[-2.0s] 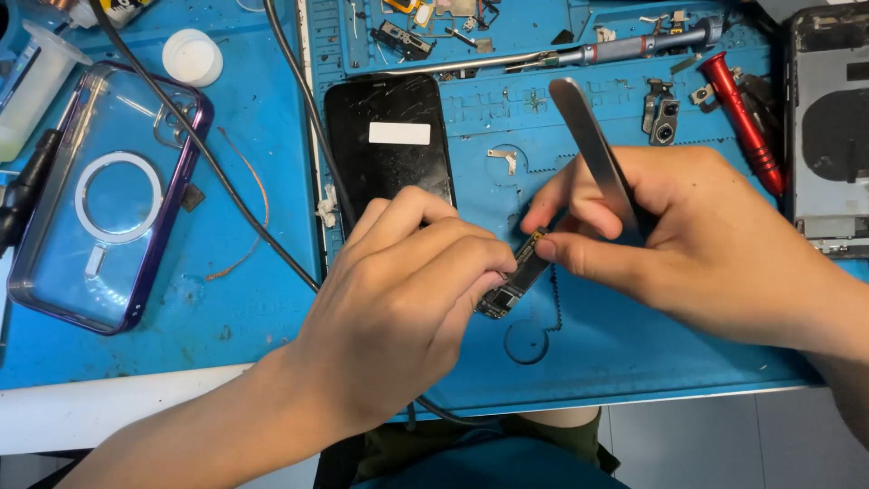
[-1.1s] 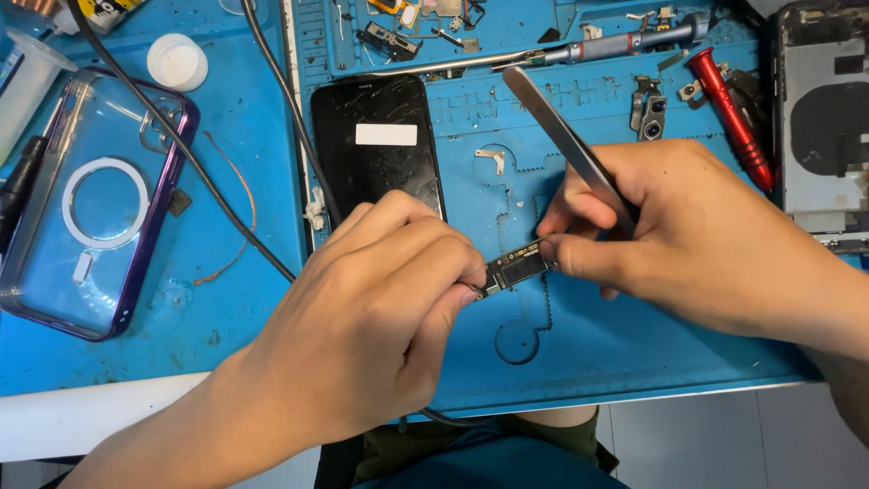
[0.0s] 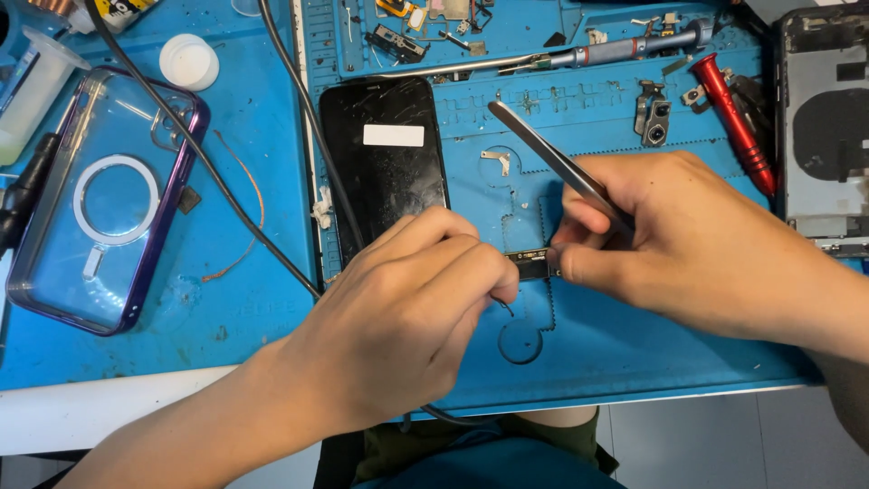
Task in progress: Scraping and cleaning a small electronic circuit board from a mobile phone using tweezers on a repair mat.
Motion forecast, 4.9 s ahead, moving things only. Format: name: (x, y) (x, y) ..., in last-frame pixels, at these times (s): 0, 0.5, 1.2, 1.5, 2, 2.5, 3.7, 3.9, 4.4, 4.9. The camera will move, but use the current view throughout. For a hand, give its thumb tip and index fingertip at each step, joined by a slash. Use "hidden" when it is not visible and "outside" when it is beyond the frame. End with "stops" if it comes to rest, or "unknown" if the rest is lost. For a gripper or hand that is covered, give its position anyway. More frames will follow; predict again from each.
curved metal tweezers: (584, 183) (590, 189) (605, 196) (583, 192) (579, 171) (574, 203) (598, 137) (633, 98) (692, 76) (708, 37)
tiny black adhesive gasket: (506, 307) (475, 274) (502, 240) (503, 241) (485, 239) (501, 246) (522, 211) hidden hidden hidden
left hand: (470, 275)/(493, 299) (471, 281)/(485, 262) (482, 254)/(512, 162) (484, 268)/(498, 153) (481, 254)/(492, 168) (490, 260)/(502, 179) (495, 225)/(508, 213) (561, 213)/(568, 194) (606, 95)/(590, 118) (541, 63)/(540, 22)
right hand: (574, 257)/(617, 238) (561, 263)/(632, 238) (512, 274)/(513, 204) (532, 234)/(519, 214) (544, 232)/(515, 200) (517, 287)/(501, 219) (543, 209)/(529, 206) (568, 190)/(549, 186) (613, 149)/(569, 121) (620, 101)/(609, 95)

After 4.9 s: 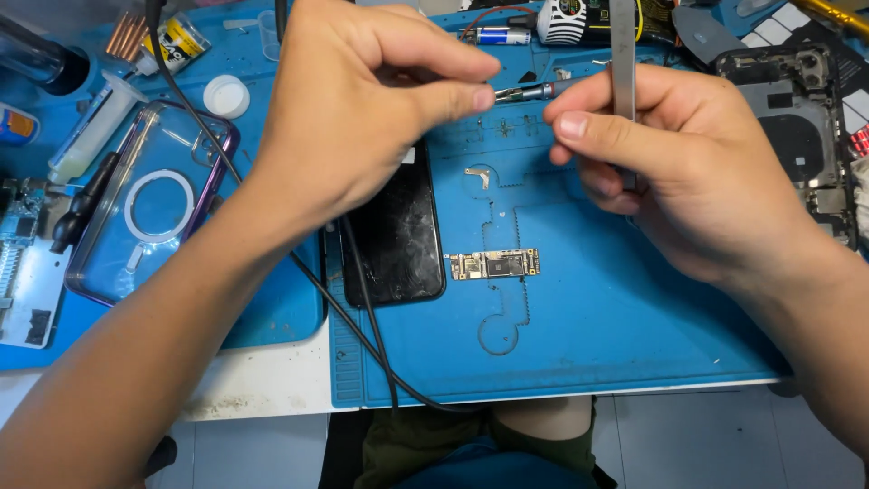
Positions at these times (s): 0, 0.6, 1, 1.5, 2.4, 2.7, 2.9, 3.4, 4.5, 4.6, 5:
small phone circuit board: (494, 265) (494, 265) (494, 265) (494, 265) (515, 267) (494, 261) (449, 255) (424, 261) (427, 258) stops
curved metal tweezers: (623, 75) (625, 68) (631, 65) (634, 65) (609, 83) (643, 44) (604, 22) (596, 106) (586, 234) stops
left hand: (498, 95)/(493, 65) (443, 45)/(448, 31) (442, 16)/(436, 53) (407, 58)/(465, 19) (509, 282)/(495, 268) (504, 291)/(516, 240) (465, 275)/(467, 237) (428, 281)/(459, 238) (434, 271)/(465, 228) stops
right hand: (562, 124)/(556, 119) (571, 121)/(564, 116) (576, 116)/(567, 112) (574, 114)/(569, 105) (588, 87)/(560, 59) (639, 7)/(637, 19) (587, 48)/outside (566, 182)/(571, 104) (560, 258)/(578, 212) (558, 255)/(583, 212) (551, 254)/(575, 213)

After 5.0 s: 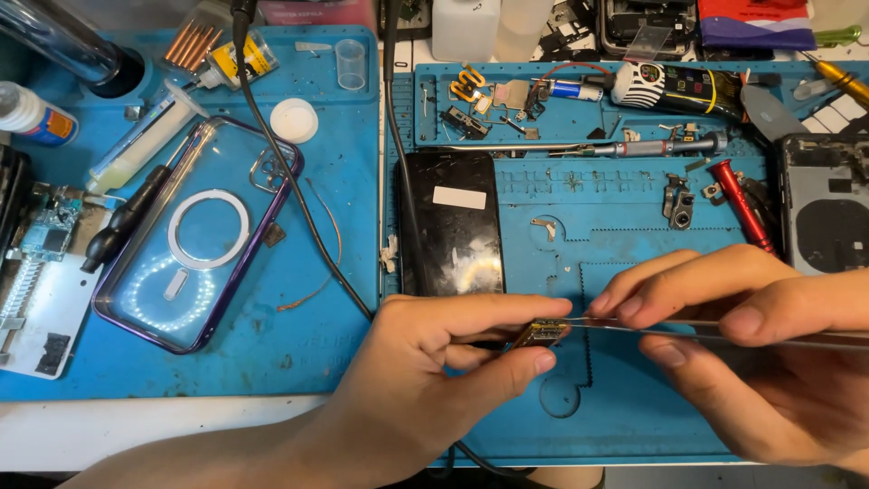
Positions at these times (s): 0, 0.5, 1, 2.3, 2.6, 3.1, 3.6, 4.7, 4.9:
small phone circuit board: (536, 336) (531, 336) (532, 335) (521, 345) (520, 345) (512, 349) (512, 341) stops
curved metal tweezers: (730, 333) (722, 332) (725, 303) (682, 203) (675, 204) (656, 212) (718, 204) (693, 208) (670, 210)
left hand: (545, 355)/(569, 304) (542, 356)/(565, 302) (538, 351)/(562, 307) (542, 361)/(562, 314) (544, 361)/(565, 317) (533, 349)/(559, 316) (534, 351)/(552, 291) (531, 351)/(555, 293) (532, 350)/(560, 301)
right hand: (672, 346)/(739, 322) (658, 344)/(730, 322) (657, 330)/(710, 289) (621, 292)/(624, 238) (618, 292)/(619, 239) (613, 289)/(605, 232) (620, 299)/(640, 243) (613, 298)/(625, 248) (606, 295)/(611, 246)

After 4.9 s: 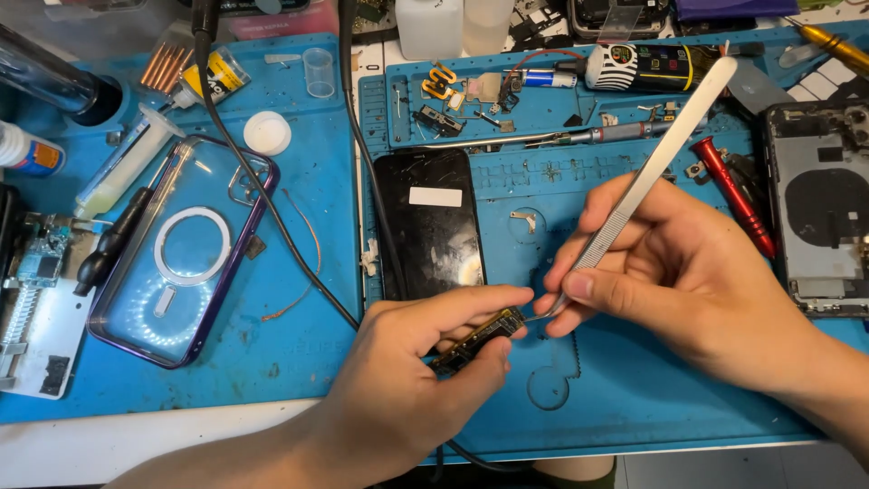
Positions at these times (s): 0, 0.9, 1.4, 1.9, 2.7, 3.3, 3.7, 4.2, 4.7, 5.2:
curved metal tweezers: (635, 194) (642, 196) (621, 206) (621, 206) (658, 195) (637, 197) (609, 204) (610, 203) (633, 198) (606, 210)
left hand: (503, 345)/(531, 294) (504, 342)/(526, 301) (508, 342)/(527, 313) (508, 345)/(532, 315) (503, 349)/(529, 315) (511, 347)/(529, 306) (507, 343)/(532, 306) (508, 345)/(532, 305) (508, 345)/(529, 301) (510, 333)/(533, 288)
right hand: (578, 284)/(580, 235) (578, 290)/(581, 241) (573, 287)/(571, 236) (584, 280)/(576, 221) (581, 303)/(590, 243) (578, 289)/(580, 235) (577, 278)/(564, 228) (580, 280)/(566, 222) (576, 289)/(577, 236) (576, 281)/(562, 225)

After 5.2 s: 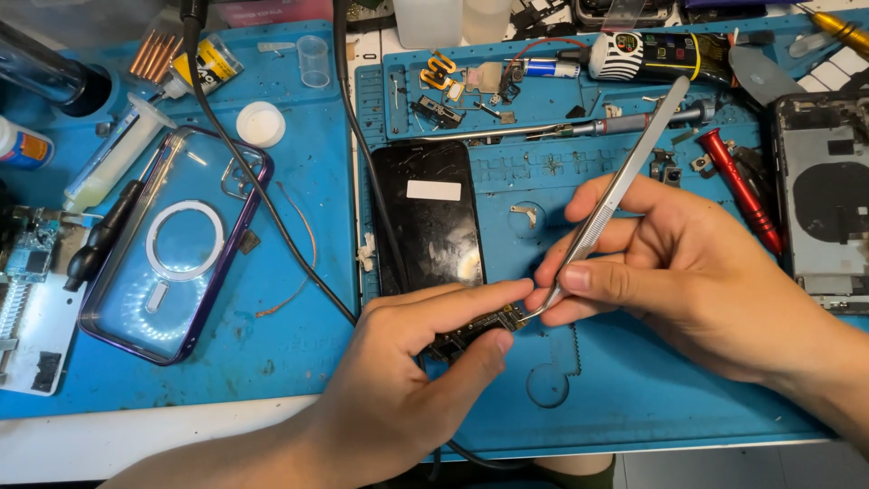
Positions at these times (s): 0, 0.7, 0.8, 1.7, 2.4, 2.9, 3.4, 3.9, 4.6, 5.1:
small phone circuit board: (478, 333) (516, 334) (516, 335) (474, 336) hidden hidden hidden hidden (554, 297) (541, 316)
curved metal tweezers: (608, 204) (598, 217) (599, 217) (639, 189) (661, 180) (766, 100) (788, 88) (787, 87) (774, 139) (697, 180)
left hand: (508, 330)/(533, 285) (512, 338)/(541, 316) (510, 335)/(540, 319) (510, 339)/(528, 288) (523, 320)/(526, 320) (504, 203)/(505, 193) (505, 76)/(470, 83) (472, 76)/(507, 77) (559, 301)/(596, 210) (541, 337)/(549, 227)
right hand: (577, 277)/(563, 219) (576, 284)/(556, 230) (575, 287)/(558, 234) (604, 266)/(586, 200) (611, 267)/(606, 205) (685, 154)/(708, 102) (699, 144)/(722, 91) (689, 151)/(712, 101) (693, 204)/(740, 180) (592, 299)/(679, 271)

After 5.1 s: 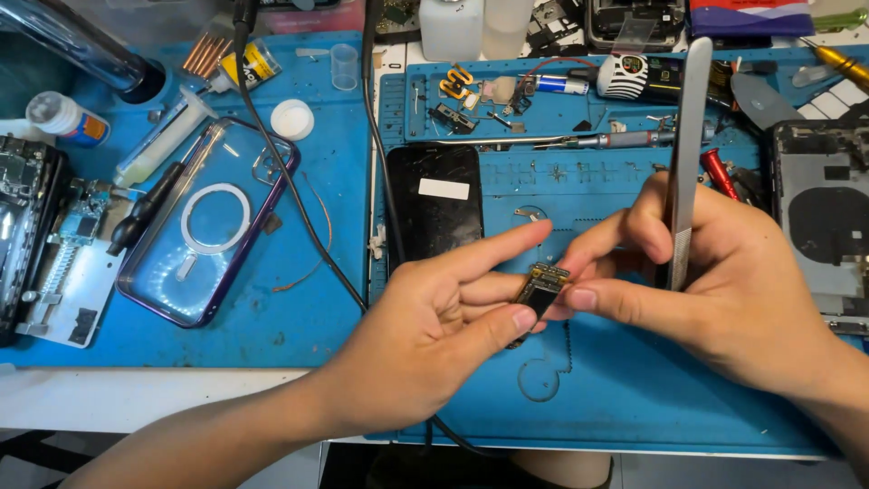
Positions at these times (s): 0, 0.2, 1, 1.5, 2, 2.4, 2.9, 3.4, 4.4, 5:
small phone circuit board: (535, 302) (542, 309) (550, 293) (558, 297) (551, 293) (557, 297) (579, 251) (562, 284) (534, 294) (524, 310)
curved metal tweezers: (684, 183) (680, 182) (660, 184) (663, 189) (685, 169) (687, 181) (647, 189) (623, 193) (669, 218) (660, 217)
left hand: (532, 317)/(548, 221) (535, 327)/(557, 235) (535, 307)/(557, 252) (544, 313)/(570, 255) (536, 306)/(554, 250) (544, 316)/(564, 257) (519, 296)/(534, 221) (493, 273)/(505, 275) (502, 290)/(513, 233) (529, 321)/(552, 267)
right hand: (584, 290)/(666, 266) (582, 288)/(662, 263) (575, 303)/(642, 258) (558, 297)/(638, 258) (603, 255)/(657, 250) (572, 287)/(655, 261) (628, 235)/(618, 238) (621, 227)/(600, 200) (589, 304)/(665, 282) (613, 273)/(642, 256)

